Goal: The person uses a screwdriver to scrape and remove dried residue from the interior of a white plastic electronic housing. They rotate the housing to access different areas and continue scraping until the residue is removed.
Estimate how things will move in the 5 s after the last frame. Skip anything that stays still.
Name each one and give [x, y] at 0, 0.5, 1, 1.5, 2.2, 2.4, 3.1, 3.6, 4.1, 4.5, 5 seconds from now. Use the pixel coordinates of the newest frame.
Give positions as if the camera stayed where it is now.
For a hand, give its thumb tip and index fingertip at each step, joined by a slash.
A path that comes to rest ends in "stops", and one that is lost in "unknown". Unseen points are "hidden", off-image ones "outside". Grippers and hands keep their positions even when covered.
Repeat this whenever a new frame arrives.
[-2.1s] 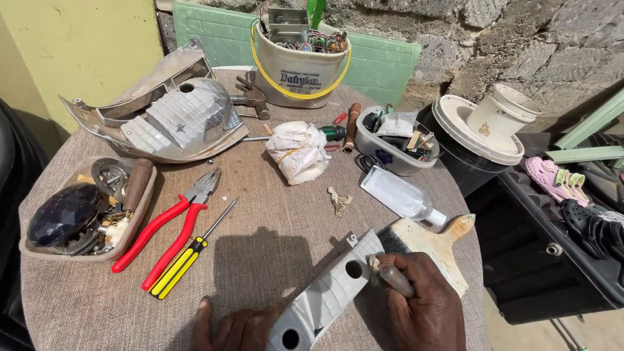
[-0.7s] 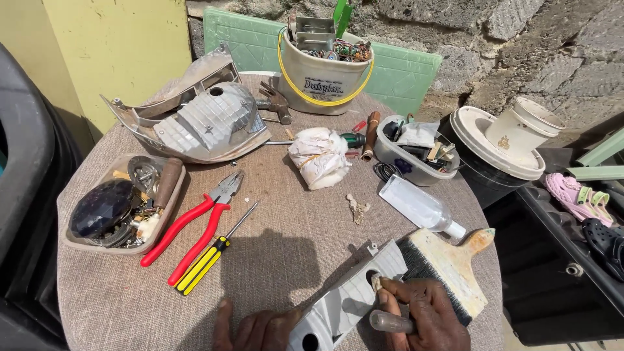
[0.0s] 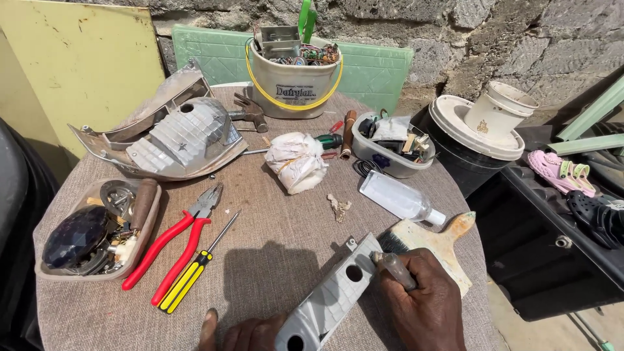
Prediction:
long grey-white plastic housing with two holes: [327, 300] [324, 297] [322, 295] [328, 304] [321, 292] [318, 292] [317, 298] [327, 298] [322, 295] [316, 291] [316, 288]
clear-handled screwdriver: [401, 273] [401, 254] [473, 277] [375, 298] [325, 335] [327, 330] outside outside outside outside [427, 276]
small dirty wiping wad: [376, 257] [401, 261] [426, 265] [378, 282] [303, 308] [302, 308] outside [326, 344] outside [308, 344] outside
right hand: [385, 274]/[382, 267] [385, 257]/[387, 262] [437, 272]/[430, 267] [372, 305]/[369, 284] [314, 329]/[311, 311] [312, 332]/[307, 306] outside outside/[331, 344] outside/[314, 333] [476, 343]/[496, 350] [411, 268]/[387, 316]

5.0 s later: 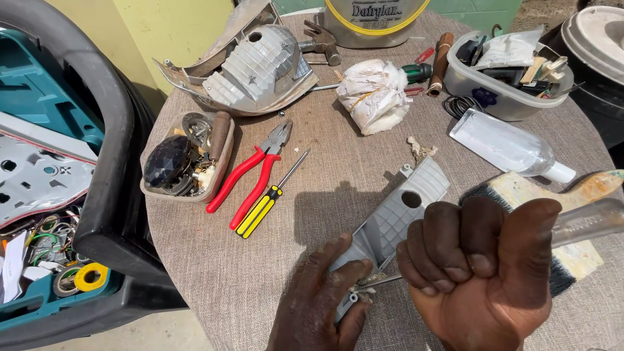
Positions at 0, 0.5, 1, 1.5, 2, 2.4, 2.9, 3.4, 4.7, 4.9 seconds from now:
long grey-white plastic housing with two holes: [385, 229] [387, 218] [387, 230] [394, 230] [392, 228] [391, 229] [388, 226] [395, 193] [386, 253] [388, 264]
clear-handled screwdriver: [565, 228] [493, 242] [519, 252] [517, 210] [527, 199] [517, 189] [508, 209] [337, 229] [427, 196] [416, 201]
small dirty wiping wad: [363, 292] [362, 287] [381, 273] [372, 285] [367, 276] [374, 284] [365, 277] [347, 307] [351, 283] [348, 287]
left hand: [365, 296]/[367, 265] [363, 295]/[363, 262] [365, 299]/[371, 265] [359, 298]/[371, 256] [367, 292]/[367, 250] [357, 293]/[372, 252] [369, 296]/[365, 249] [363, 307]/[351, 251] [348, 291]/[338, 282] [367, 342]/[363, 336]
right hand: [540, 213]/[482, 271] [446, 266]/[438, 283] [447, 234]/[461, 289] [471, 199]/[470, 260] [487, 179]/[481, 242] [458, 181]/[468, 242] [451, 192]/[455, 253] [254, 280]/[318, 295] [428, 206]/[417, 168] [417, 207]/[405, 171]

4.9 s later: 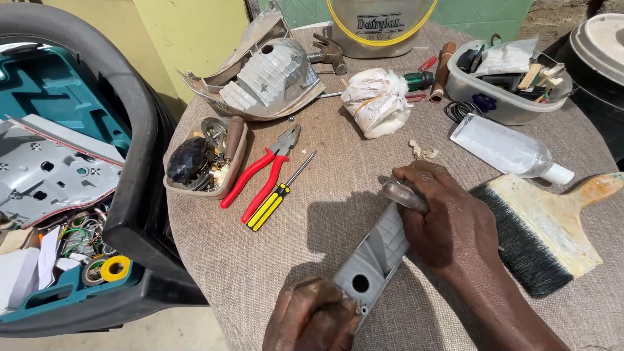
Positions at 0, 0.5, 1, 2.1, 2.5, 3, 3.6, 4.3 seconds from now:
long grey-white plastic housing with two holes: [378, 252] [373, 257] [372, 257] [365, 266] [369, 272] [372, 263] [382, 257] [393, 252]
clear-handled screwdriver: [408, 197] [406, 203] [409, 207] [409, 210] [406, 218] [415, 231] [469, 284] [435, 273]
small dirty wiping wad: [341, 271] [334, 281] [353, 332] [312, 319] [342, 270] [334, 280] [426, 264] [425, 250]
left hand: [355, 316]/[352, 312] [326, 279]/[325, 293] [335, 327]/[328, 309] [308, 320]/[308, 312] [336, 273]/[341, 267] [333, 290]/[330, 284] [338, 269]/[347, 254] [372, 247]/[367, 241]
right hand: [409, 202]/[398, 169] [403, 201]/[394, 173] [407, 209]/[399, 177] [403, 207]/[396, 181] [395, 206]/[386, 184] [398, 205]/[397, 188] [431, 281]/[440, 235] [417, 266]/[419, 241]

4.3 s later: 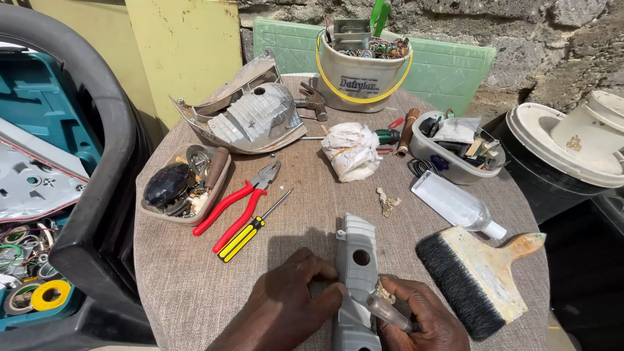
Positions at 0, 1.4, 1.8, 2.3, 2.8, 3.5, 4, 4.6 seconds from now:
long grey-white plastic housing with two holes: [356, 292] [339, 297] [340, 296] [343, 296] [340, 293] [339, 308] [337, 291] [335, 296]
clear-handled screwdriver: [392, 314] [385, 250] [380, 242] [391, 252] [387, 258] [372, 272] [360, 315] [340, 329]
small dirty wiping wad: [384, 292] [361, 254] hidden hidden hidden hidden hidden [331, 302]
left hand: [338, 286]/[334, 280] [345, 213]/[348, 203] [343, 211]/[351, 199] [341, 208]/[354, 198] [344, 208]/[356, 198] [342, 210]/[352, 201] [339, 208]/[348, 197] [337, 212]/[345, 198]
right hand: [377, 307]/[379, 283] [369, 255]/[378, 267] [361, 252]/[369, 264] [376, 260]/[382, 274] [373, 265]/[366, 272] [360, 278]/[356, 273] [356, 314]/[346, 301] [339, 319]/[331, 295]

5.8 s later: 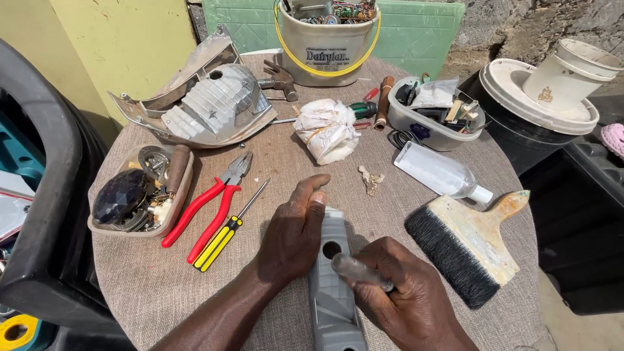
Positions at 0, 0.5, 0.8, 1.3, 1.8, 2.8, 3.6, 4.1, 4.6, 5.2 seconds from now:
long grey-white plastic housing with two holes: [331, 291] [334, 287] [325, 288] [314, 281] [293, 272] [288, 288] [281, 271] [284, 281] [281, 279] [278, 274]
clear-handled screwdriver: [364, 273] [362, 326] [360, 262] [331, 270] outside [313, 280] [310, 296] [306, 320] [310, 302] [308, 288]
left hand: [319, 198]/[329, 180] [321, 193]/[334, 179] [319, 190]/[337, 176] [314, 184]/[331, 172] [280, 169]/[294, 155] [287, 171]/[303, 159] [286, 174]/[300, 165] stops
right hand: [349, 280]/[346, 280] [370, 318]/[350, 303] [343, 258]/[347, 243] [344, 275]/[335, 250] [323, 350]/[309, 325] [332, 282]/[311, 268] [311, 308]/[307, 300] [313, 319]/[305, 302] [312, 310]/[304, 293] [321, 292]/[308, 276]

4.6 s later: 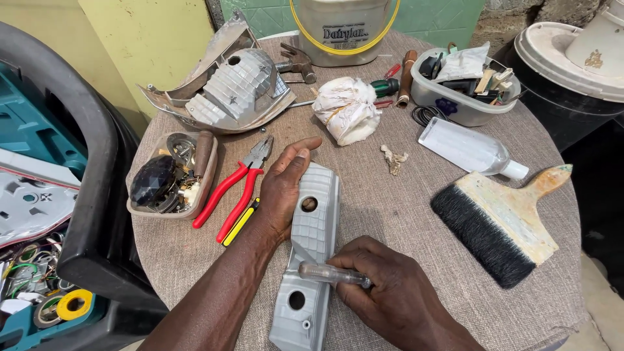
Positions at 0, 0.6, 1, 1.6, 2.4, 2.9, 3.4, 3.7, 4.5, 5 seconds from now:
long grey-white plastic housing with two holes: [307, 253] [304, 248] [299, 255] [312, 261] [310, 260] [313, 265] [316, 263] [326, 255] [354, 264] [342, 257]
clear-handled screwdriver: [336, 275] [333, 262] [330, 253] [357, 180] [363, 176] [352, 219] [346, 254] [352, 243] [365, 202] [370, 228]
left hand: [308, 150]/[321, 142] [311, 151]/[324, 143] [310, 146]/[327, 134] [310, 146]/[329, 132] [322, 156]/[342, 143] [325, 165]/[339, 154] [317, 162]/[331, 154] [309, 153]/[311, 145] [321, 162]/[348, 174] [317, 187]/[337, 178]
right hand: [338, 282]/[330, 266] [347, 266]/[334, 250] [352, 258]/[331, 233] [350, 194]/[349, 186] [337, 193]/[339, 188] [340, 222]/[338, 217] [343, 250]/[331, 235] [347, 252]/[335, 236] [354, 215]/[355, 211] [356, 243]/[355, 238]

